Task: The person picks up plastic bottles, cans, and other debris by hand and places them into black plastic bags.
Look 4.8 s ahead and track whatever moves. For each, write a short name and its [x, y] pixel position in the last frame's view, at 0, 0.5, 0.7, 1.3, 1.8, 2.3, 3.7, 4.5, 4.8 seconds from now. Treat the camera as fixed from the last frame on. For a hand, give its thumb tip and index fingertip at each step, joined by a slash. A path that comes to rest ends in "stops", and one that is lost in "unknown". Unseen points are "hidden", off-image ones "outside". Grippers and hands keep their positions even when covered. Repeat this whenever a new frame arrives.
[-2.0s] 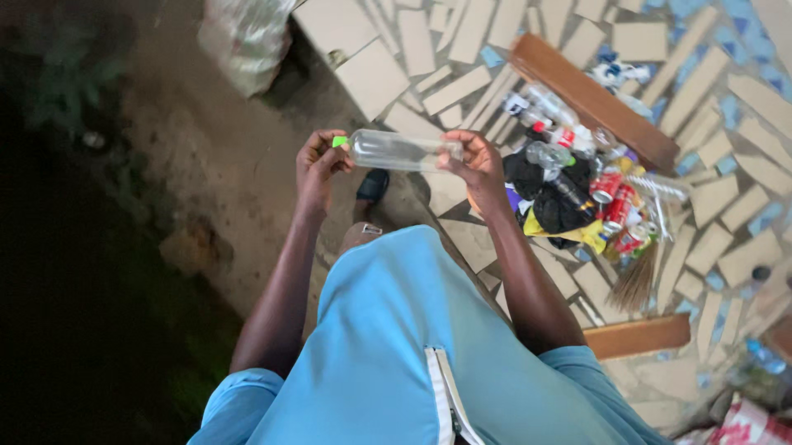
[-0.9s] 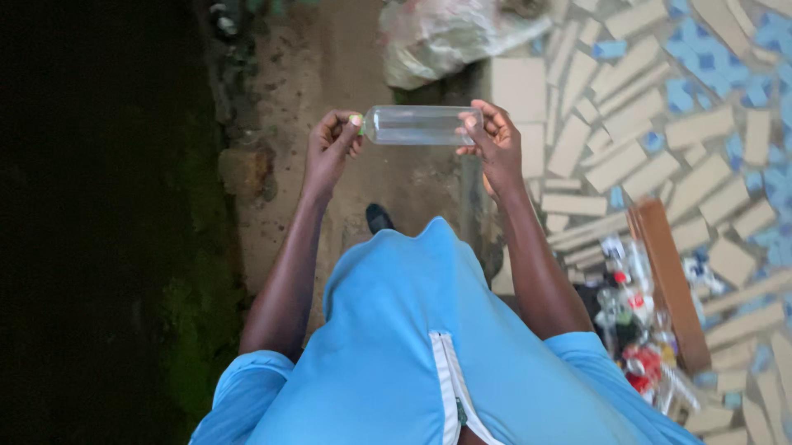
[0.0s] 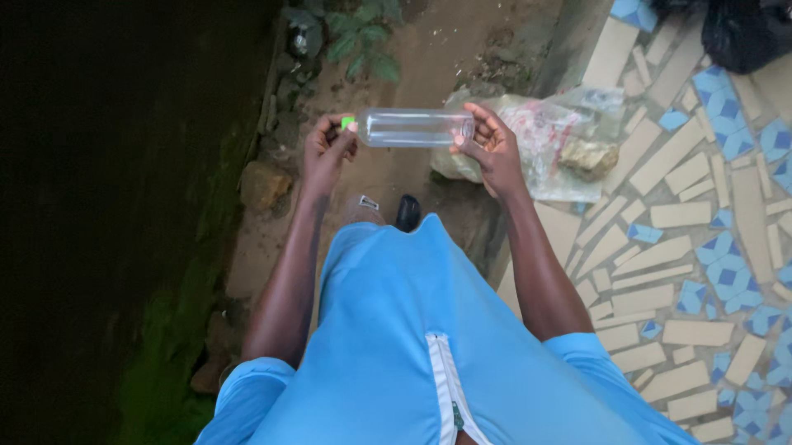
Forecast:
straight clear plastic bottle with green cap: [411, 127] outside outside outside outside outside outside hidden hidden
left hand: [352, 127]/[353, 122] outside outside outside outside outside outside outside outside
right hand: [458, 140]/[466, 106] [480, 10]/outside outside outside outside outside outside outside outside

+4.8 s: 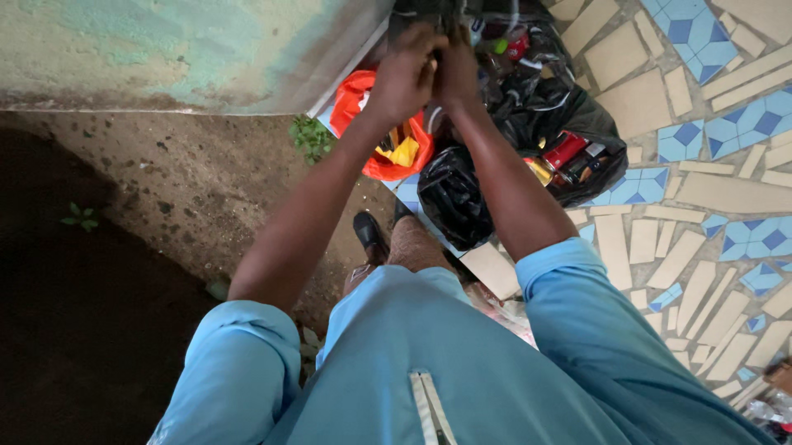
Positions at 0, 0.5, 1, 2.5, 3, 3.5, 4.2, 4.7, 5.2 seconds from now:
black plastic bag with white stripes: [497, 59] [460, 62] [460, 62] [460, 62] [460, 62] [460, 62] hidden hidden hidden
left hand: [430, 63]/[442, 38] [439, 136]/[450, 107] [399, 176]/[407, 156] [431, 411]/[441, 407] outside outside outside outside outside
right hand: [428, 60]/[429, 41] [458, 113]/[459, 93] [427, 161]/[429, 152] outside/[439, 441] outside outside outside outside outside

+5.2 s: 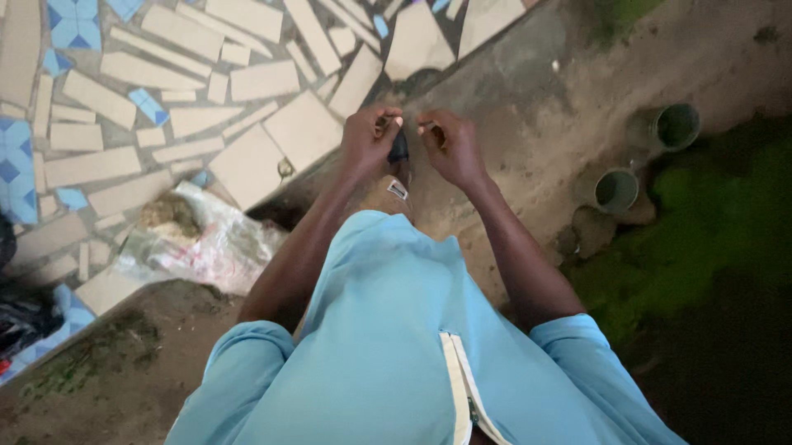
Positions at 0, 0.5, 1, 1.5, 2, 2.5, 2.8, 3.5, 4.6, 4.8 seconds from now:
left hand: [399, 119]/[397, 110] outside outside outside outside outside outside outside outside outside/[407, 5]
right hand: [424, 130]/[423, 122] outside outside outside outside outside outside outside outside outside

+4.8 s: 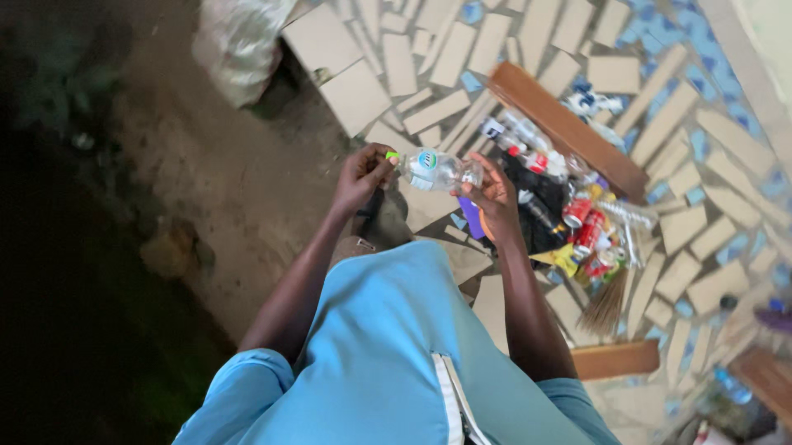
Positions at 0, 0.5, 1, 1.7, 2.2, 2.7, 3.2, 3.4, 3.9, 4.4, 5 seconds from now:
curvy clear plastic bottle with label and green cap: [436, 171] [354, 177] [232, 147] [94, 88] outside outside outside outside outside outside outside
left hand: [394, 160]/[395, 157] [312, 185]/[311, 174] [193, 166]/[195, 159] [72, 121]/[72, 118] outside outside outside outside outside outside outside
right hand: [463, 185]/[471, 153] [384, 174]/[382, 147] [253, 128]/[253, 112] [103, 62]/[98, 43] outside outside outside outside outside outside outside

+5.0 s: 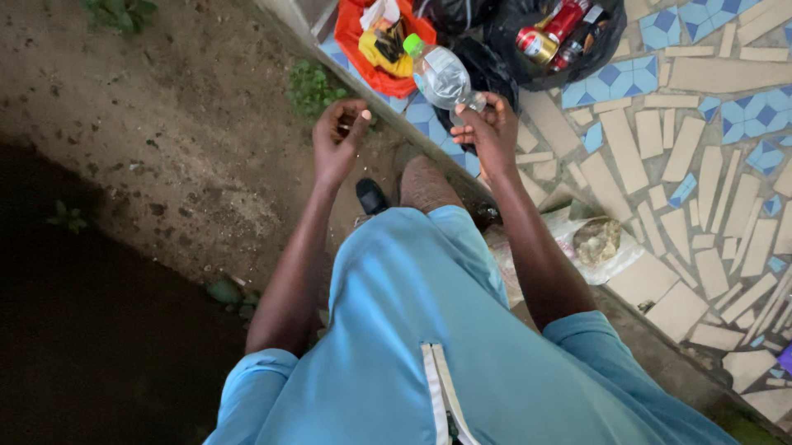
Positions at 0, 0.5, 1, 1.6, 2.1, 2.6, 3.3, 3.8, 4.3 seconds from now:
curvy clear plastic bottle with label and green cap: [443, 78] outside outside outside hidden hidden hidden hidden hidden
black plastic bag with white stripes: [452, 12] [452, 12] outside outside outside outside stops
left hand: [367, 114]/[363, 108] outside outside outside outside outside [435, 8]/outside [413, 78]/[418, 58] [479, 160]/[491, 150]
right hand: [462, 109]/[475, 97] outside outside outside outside outside outside [450, 114]/[457, 102] [504, 216]/[513, 209]

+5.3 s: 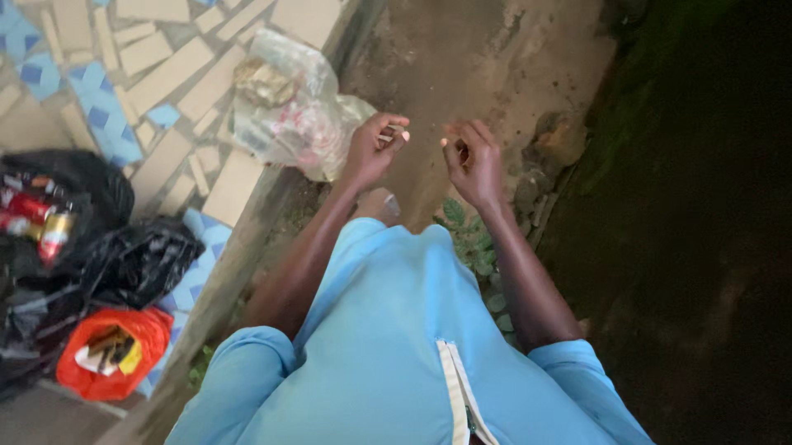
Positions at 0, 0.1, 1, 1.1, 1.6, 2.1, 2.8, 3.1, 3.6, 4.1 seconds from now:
left hand: [405, 137]/[405, 124] [417, 127]/[416, 114] outside outside outside outside outside outside outside outside
right hand: [446, 141]/[448, 127] [455, 133]/[458, 119] outside outside outside outside outside outside outside outside

